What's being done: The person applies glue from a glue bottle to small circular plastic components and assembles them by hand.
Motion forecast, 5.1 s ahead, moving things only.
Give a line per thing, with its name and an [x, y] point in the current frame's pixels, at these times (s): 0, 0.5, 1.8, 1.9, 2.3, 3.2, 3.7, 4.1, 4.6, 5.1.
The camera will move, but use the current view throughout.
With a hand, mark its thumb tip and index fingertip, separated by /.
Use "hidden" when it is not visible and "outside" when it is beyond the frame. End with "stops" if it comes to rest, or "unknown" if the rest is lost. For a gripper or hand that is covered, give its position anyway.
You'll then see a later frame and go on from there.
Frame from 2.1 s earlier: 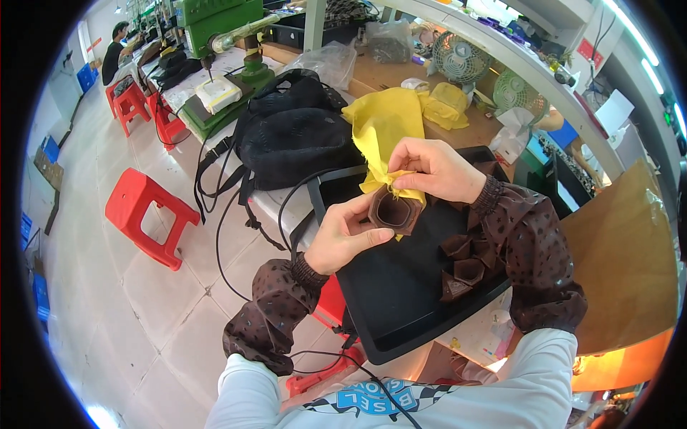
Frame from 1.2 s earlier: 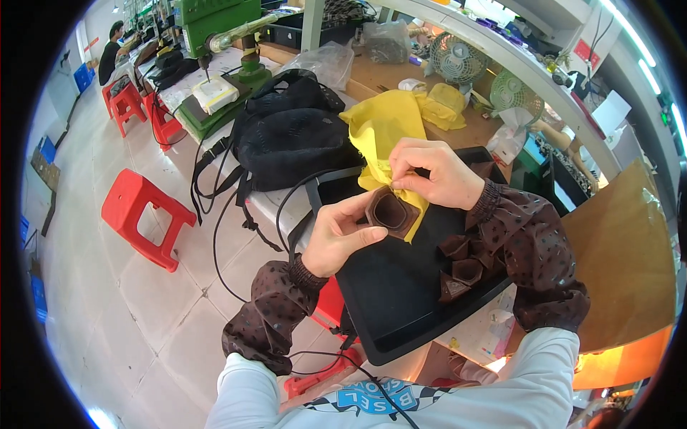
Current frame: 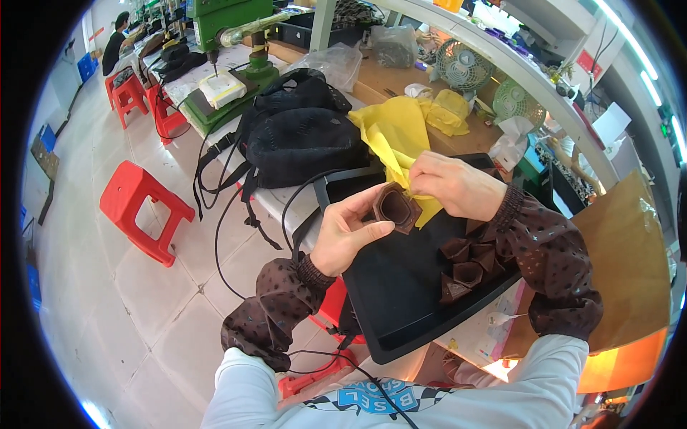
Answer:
yellow cloth: [395, 139] [416, 146] [427, 113] stops
brown layered flower cup: [396, 208] [394, 205] [406, 244] [418, 285] [463, 403] [477, 408] [467, 405] [465, 404] [471, 406] [476, 398]
left hand: [391, 228]/[391, 185] [388, 224]/[388, 184] [396, 270]/[397, 221] [408, 309]/[412, 259] [452, 419]/[461, 383] [475, 413]/[477, 396] [462, 410]/[469, 394] [459, 410]/[467, 393] [466, 411]/[472, 394] [477, 395]/[476, 389]
right hand: [432, 195]/[420, 192] [443, 146]/[439, 139] [493, 267]/[501, 259] [475, 354]/[481, 351] [431, 428]/[432, 427] [497, 416]/[498, 417] [561, 342]/[562, 339] [573, 320]/[575, 319] [546, 364]/[548, 359] [536, 380]/[540, 378]

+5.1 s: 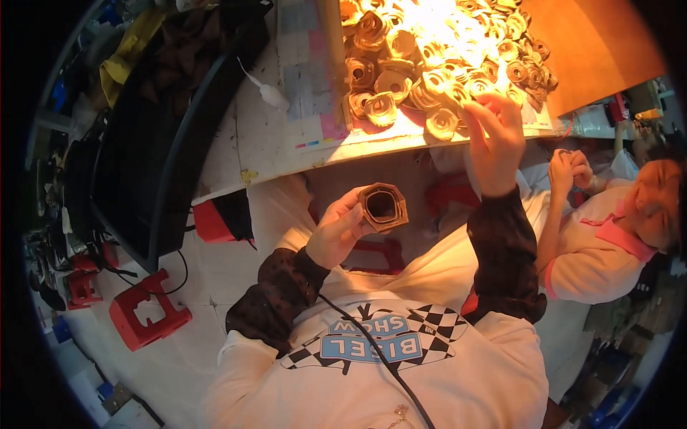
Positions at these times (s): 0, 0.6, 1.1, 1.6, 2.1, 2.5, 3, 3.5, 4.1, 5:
brown layered flower cup: [382, 206] [381, 224] [386, 226] [384, 227] [386, 227] [387, 227] [387, 227] [385, 231] [380, 239] [366, 226]
tan rosette insert: hidden [392, 231] [387, 229] [394, 232] [389, 229] [388, 227] [387, 227] [385, 232] [379, 242] [366, 227]
left hand: [360, 206]/[381, 190] [368, 221]/[387, 208] [368, 221]/[388, 209] [368, 222]/[387, 209] [369, 223]/[388, 209] [370, 223]/[389, 210] [369, 223]/[388, 212] [380, 222]/[387, 217] [382, 229]/[390, 216] [365, 213]/[372, 206]
right hand: [464, 115]/[467, 108] [410, 258]/[404, 239] [403, 255]/[397, 236] [411, 257]/[400, 241] [406, 251]/[395, 235] [404, 249]/[393, 234] [403, 250]/[393, 234] [395, 259]/[385, 241] [389, 236]/[396, 233] [367, 233]/[370, 224]

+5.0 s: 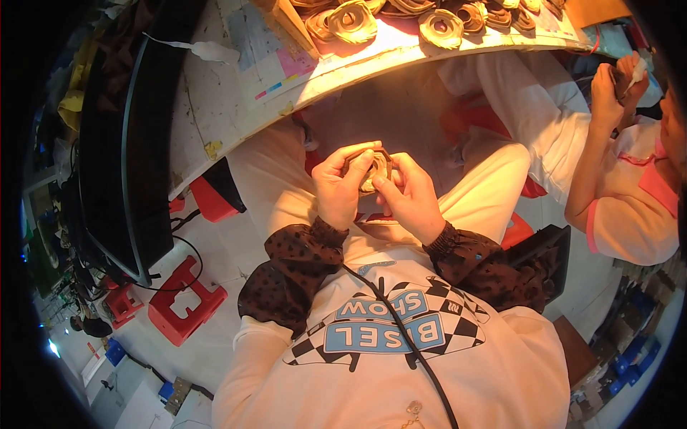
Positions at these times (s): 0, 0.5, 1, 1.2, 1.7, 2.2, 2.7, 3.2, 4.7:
brown layered flower cup: [371, 172] [371, 178] [367, 179] [365, 179] [362, 176] [358, 172] [356, 174] [359, 180] [360, 178]
tan rosette insert: [372, 173] [372, 179] [369, 179] [368, 179] [364, 176] [360, 172] [357, 176] [361, 180] [363, 179]
left hand: [368, 156]/[374, 147] [372, 163]/[377, 152] [369, 159]/[374, 150] [367, 163]/[370, 155] [363, 165]/[365, 161] [350, 160]/[360, 155] [352, 156]/[356, 151] [352, 161]/[360, 158] [364, 164]/[361, 163]
right hand: [374, 179]/[378, 168] [378, 175]/[383, 179] [367, 182]/[376, 170] [365, 186]/[378, 173] [362, 174]/[375, 174] [357, 159]/[368, 167] [362, 161]/[366, 167] [384, 178]/[371, 172] [366, 188]/[365, 207]

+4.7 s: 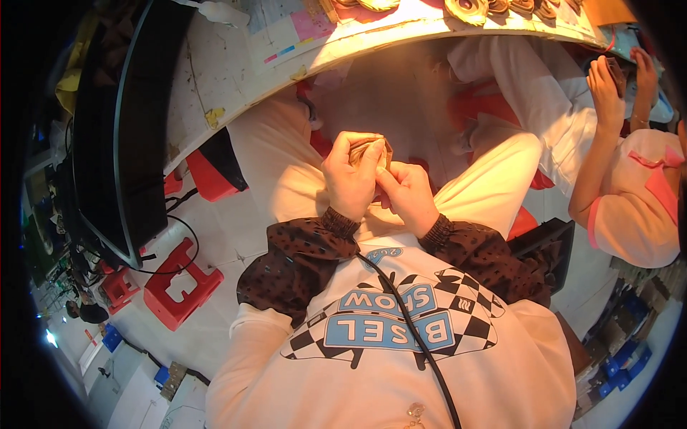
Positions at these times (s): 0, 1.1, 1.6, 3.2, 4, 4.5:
brown layered flower cup: [370, 156] [367, 167] [381, 195] hidden hidden hidden
tan rosette insert: [374, 157] [367, 166] [381, 195] hidden hidden hidden
left hand: [376, 141]/[373, 139] [333, 132]/[369, 159] [376, 146]/[390, 179] [378, 168]/[387, 163] [140, 72]/[131, 79] [101, 121]/[87, 130]
right hand: [376, 166]/[374, 186] [357, 177]/[365, 192] [380, 184]/[394, 178] [505, 262]/[499, 274] [275, 60]/[289, 12] [242, 29]/[251, 7]

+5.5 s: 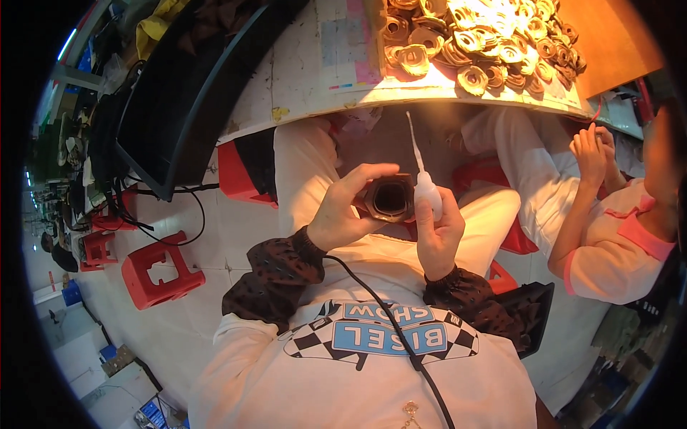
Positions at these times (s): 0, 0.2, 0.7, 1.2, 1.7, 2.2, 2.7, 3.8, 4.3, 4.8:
brown layered flower cup: [389, 198] [393, 193] [371, 185] [364, 185] [377, 198] [384, 210] stops
white glue bottle: [427, 197] [431, 199] [419, 200] [456, 193] [451, 195] [445, 194] stops
left hand: [394, 220]/[392, 164] [395, 216]/[387, 155] [348, 183]/[379, 159] [335, 186]/[379, 166] [349, 192]/[391, 188] [355, 203]/[392, 199] [357, 204]/[392, 200] stops
right hand: [417, 201]/[417, 193] [423, 203]/[421, 195] [415, 208]/[412, 197] [457, 204]/[461, 196] [468, 200]/[461, 200] [459, 197]/[458, 199] [453, 197]/[452, 200] stops

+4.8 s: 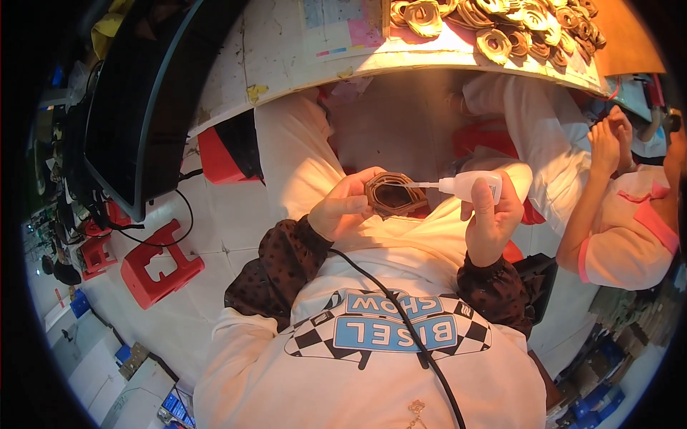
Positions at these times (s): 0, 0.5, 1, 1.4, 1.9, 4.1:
left hand: [366, 202]/[399, 182] [365, 205]/[395, 182] [363, 205]/[390, 182] [370, 208]/[387, 182] [375, 201]/[380, 180] [382, 209]/[376, 176]

